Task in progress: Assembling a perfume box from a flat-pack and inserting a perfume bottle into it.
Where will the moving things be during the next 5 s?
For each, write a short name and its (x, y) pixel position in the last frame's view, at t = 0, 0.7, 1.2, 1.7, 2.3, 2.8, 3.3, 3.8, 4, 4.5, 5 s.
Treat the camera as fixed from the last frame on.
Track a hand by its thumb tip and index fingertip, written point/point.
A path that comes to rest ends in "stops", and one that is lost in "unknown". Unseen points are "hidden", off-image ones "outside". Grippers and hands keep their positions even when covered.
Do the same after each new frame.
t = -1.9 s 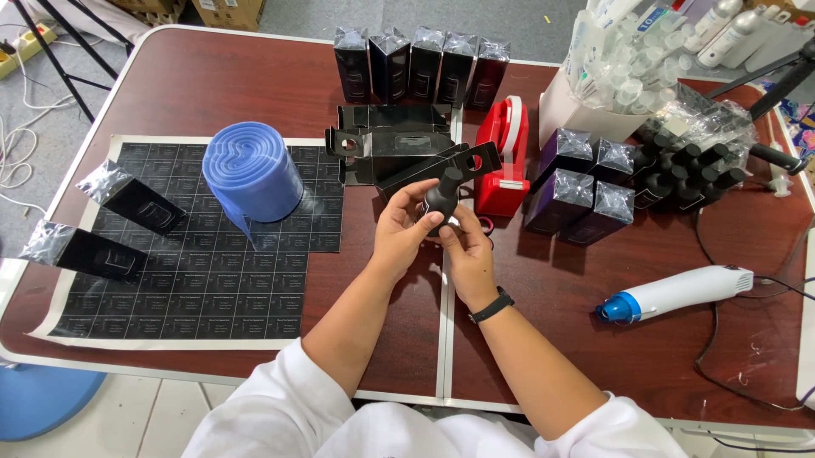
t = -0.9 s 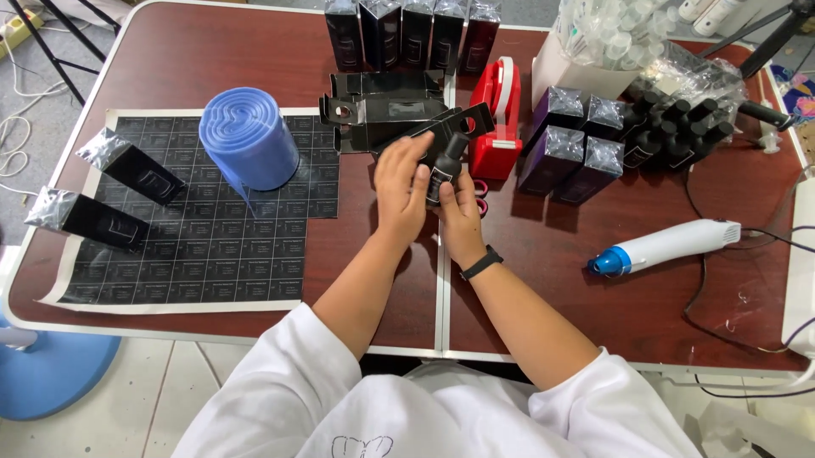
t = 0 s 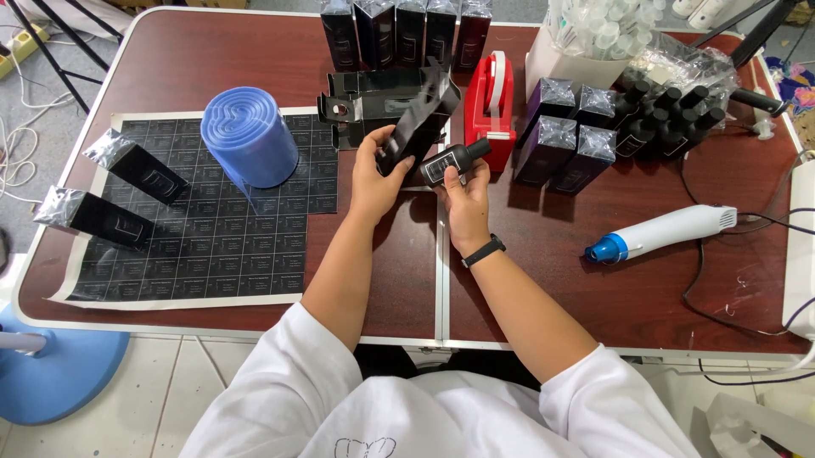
black perfume bottle: (453, 163) (458, 146) (431, 99) (429, 108) (434, 117) hidden hidden hidden hidden hidden hidden
black perfume box with flaps: (413, 130) (387, 153) (408, 154) (416, 145) (423, 154) (422, 143) (423, 146) (419, 140) (414, 136) (400, 127) (426, 134)
left hand: (411, 158)/(392, 126) (421, 166)/(387, 134) (431, 172)/(403, 133) (440, 173)/(411, 125) (423, 169)/(408, 134) (408, 150)/(391, 132) (392, 145)/(391, 134) (383, 142)/(388, 132) (376, 141)/(387, 133) (361, 147)/(376, 130) (417, 169)/(398, 128)
right hand: (454, 168)/(463, 157) (454, 155)/(476, 126) (422, 124)/(445, 64) (432, 124)/(431, 84) (433, 114)/(431, 105) (458, 118)/(461, 100) (452, 116)/(456, 104) (455, 112)/(454, 99) (473, 100)/(462, 78) (415, 175)/(453, 84) (412, 177)/(415, 126)

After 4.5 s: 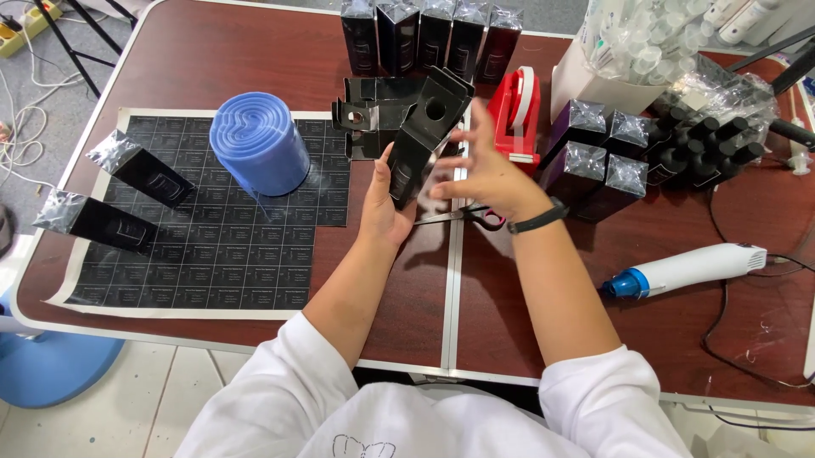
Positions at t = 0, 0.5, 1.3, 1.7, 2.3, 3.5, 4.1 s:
black perfume box with flaps: (419, 146) (446, 154) (433, 173) stops
left hand: (377, 166)/(393, 147) (434, 191)/(416, 147) (423, 177)/(412, 134) (412, 170)/(415, 140) (410, 168)/(396, 152) (425, 184)/(425, 170) (421, 179)/(426, 180)
right hand: (432, 199)/(479, 105) (428, 199)/(435, 145) (449, 178)/(454, 147) (448, 178)/(466, 165) (443, 152)/(449, 133) (455, 152)/(465, 133) (451, 155)/(451, 152)

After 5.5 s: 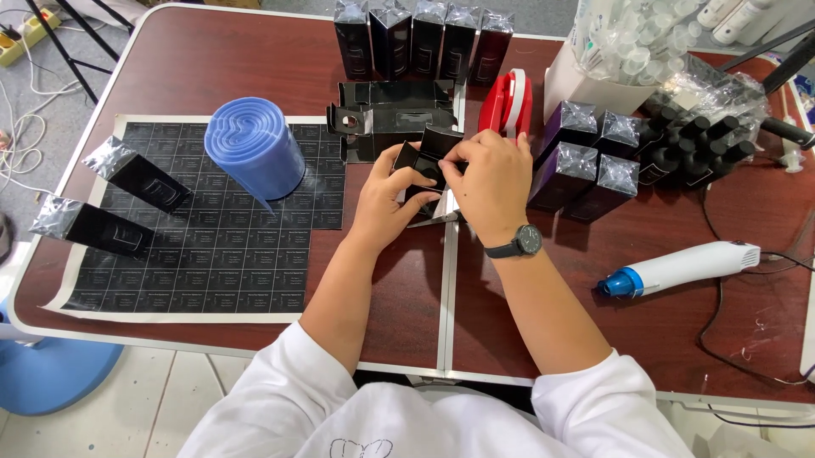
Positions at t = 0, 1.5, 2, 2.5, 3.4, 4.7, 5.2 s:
left hand: (439, 192)/(434, 183) (432, 185)/(387, 149) (431, 183)/(392, 151) (429, 181)/(392, 151) (429, 181)/(397, 152) (412, 170)/(398, 142) (414, 172)/(404, 150)
right hand: (448, 162)/(451, 164) (456, 155)/(451, 136) (457, 164)/(420, 152) (454, 162)/(419, 152) (457, 160)/(421, 142) (452, 153)/(450, 117) (440, 148)/(438, 141)

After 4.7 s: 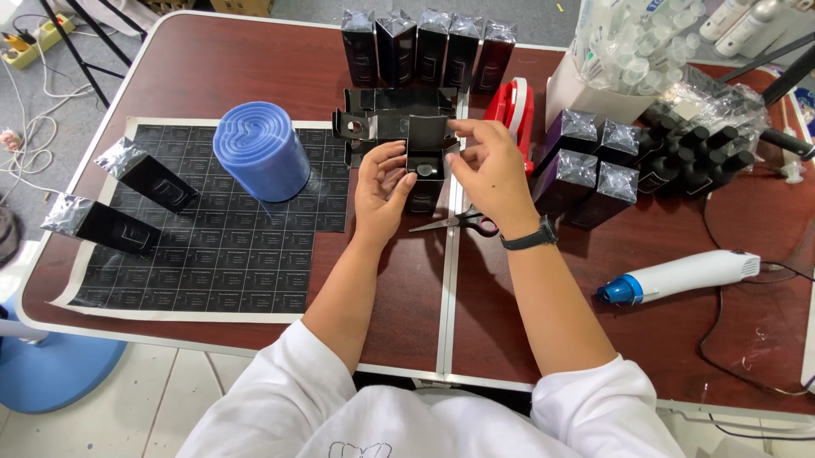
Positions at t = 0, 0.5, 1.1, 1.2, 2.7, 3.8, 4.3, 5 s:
left hand: (414, 173)/(401, 146) (416, 175)/(406, 154) (417, 175)/(421, 157) (421, 179)/(422, 158) (430, 184)/(407, 172) (432, 184)/(417, 159) stops
right hand: (453, 158)/(452, 122) (441, 152)/(439, 145) (444, 163)/(440, 147) (449, 159)/(446, 139) (439, 177)/(438, 174) (443, 179)/(441, 181) (450, 187)/(437, 184) (426, 203)/(419, 170)

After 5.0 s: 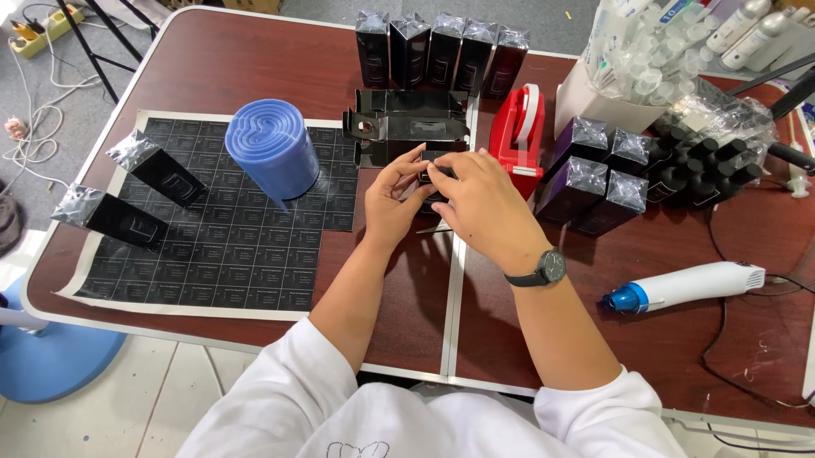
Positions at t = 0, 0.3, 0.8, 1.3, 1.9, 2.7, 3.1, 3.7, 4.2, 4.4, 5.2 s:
black perfume box with flaps: (434, 182) (434, 182) (435, 182) (434, 183) (435, 183) (435, 184) (434, 184) (437, 184) (450, 179) stops
left hand: (439, 185)/(427, 164) (440, 185)/(428, 166) (435, 184)/(426, 169) (439, 186)/(426, 169) (436, 186)/(426, 170) (440, 187)/(428, 172) (437, 187)/(427, 174) (438, 188)/(426, 172) (453, 182)/(441, 165) (432, 190)/(427, 160) (305, 161)/(238, 116)
right hand: (435, 206)/(429, 173) (433, 203)/(428, 177) (429, 208)/(423, 182) (447, 204)/(441, 185) (444, 208)/(438, 187) (461, 207)/(449, 194) (452, 205)/(442, 194) (455, 194)/(452, 153) (463, 192)/(475, 138) (449, 221)/(459, 190) (352, 261)/(345, 226)

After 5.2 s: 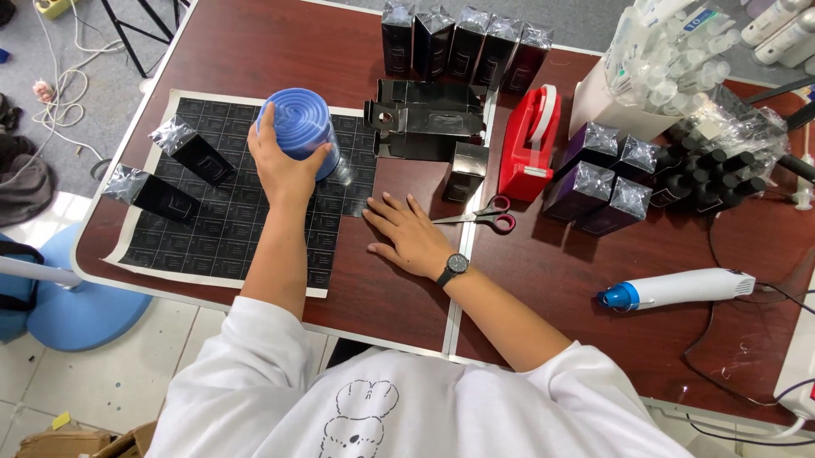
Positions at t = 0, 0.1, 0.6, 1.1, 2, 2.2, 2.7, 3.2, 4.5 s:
blue shrink-wrap roll: (301, 134) (300, 132) (294, 125) (295, 124) (329, 99) (335, 82) (343, 70) (337, 75) (337, 75)
left hand: (328, 150)/(269, 106) (327, 148)/(268, 106) (320, 138)/(253, 94) (322, 138)/(256, 93) (352, 113)/(295, 64) (356, 97)/(301, 47) (365, 84)/(312, 39) (348, 155)/(293, 118) (320, 221)/(321, 210)
right hand: (367, 245)/(362, 212) (367, 245)/(362, 212) (369, 246)/(363, 223) (368, 248)/(365, 227) (365, 188)/(383, 155) (364, 184)/(383, 150) (365, 183)/(384, 149) (366, 183)/(384, 151) (358, 197)/(358, 175)

